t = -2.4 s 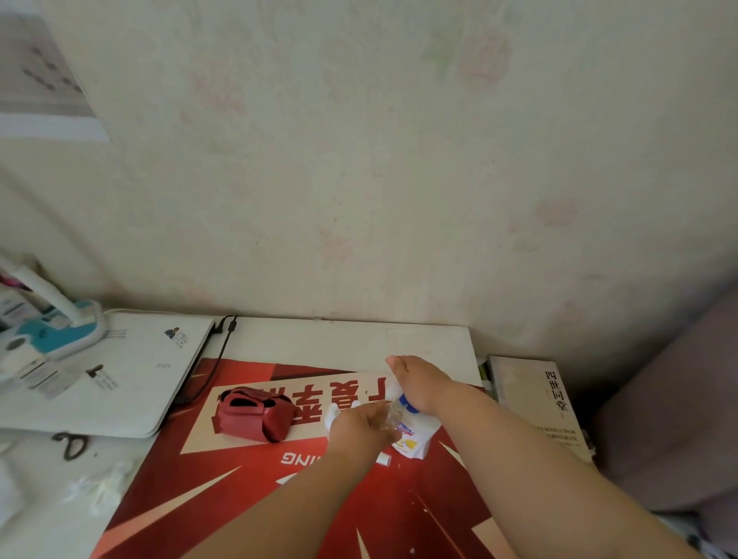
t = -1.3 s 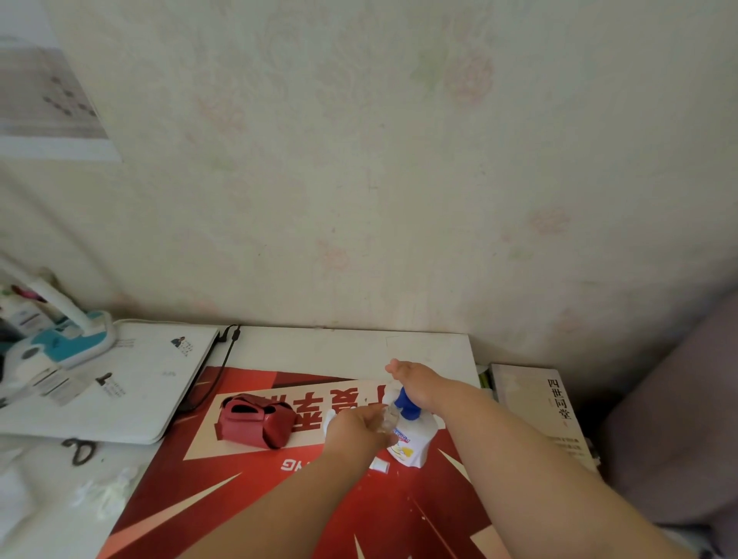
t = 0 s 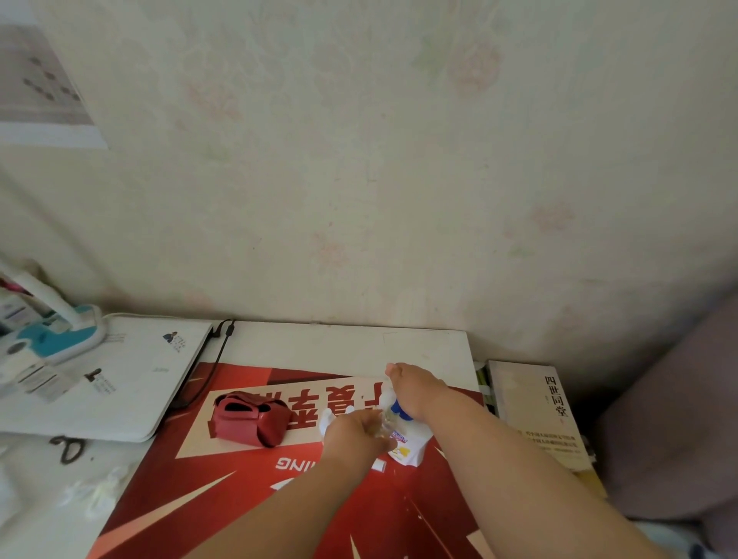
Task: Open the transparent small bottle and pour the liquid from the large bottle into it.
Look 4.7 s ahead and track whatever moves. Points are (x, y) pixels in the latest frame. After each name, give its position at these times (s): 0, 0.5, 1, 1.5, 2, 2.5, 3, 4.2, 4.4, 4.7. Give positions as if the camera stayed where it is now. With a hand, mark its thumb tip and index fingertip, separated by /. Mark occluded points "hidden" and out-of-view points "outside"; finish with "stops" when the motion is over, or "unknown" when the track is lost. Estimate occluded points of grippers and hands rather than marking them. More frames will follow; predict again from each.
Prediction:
right hand: (400, 404)/(388, 372) (392, 362)/(393, 368) (388, 361)/(392, 379) (392, 375)/(393, 370) (401, 397)/(391, 366) (409, 407)/(387, 367) (410, 404)/(387, 361) (398, 399)/(388, 362) (398, 397)/(389, 363) (401, 403)/(387, 366)

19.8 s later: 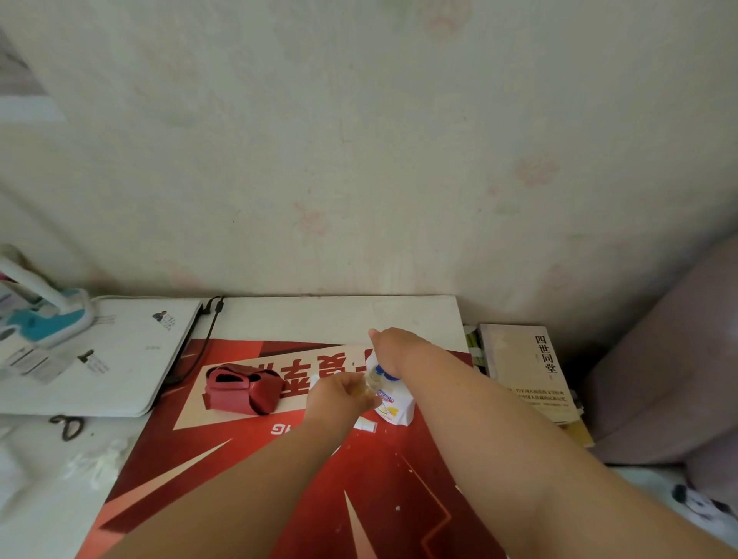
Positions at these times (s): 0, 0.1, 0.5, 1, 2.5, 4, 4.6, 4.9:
right hand: (394, 363)/(371, 329) (394, 363)/(371, 330) (393, 365)/(373, 329) (385, 351)/(374, 330) (389, 365)/(376, 331) (392, 367)/(376, 330) stops

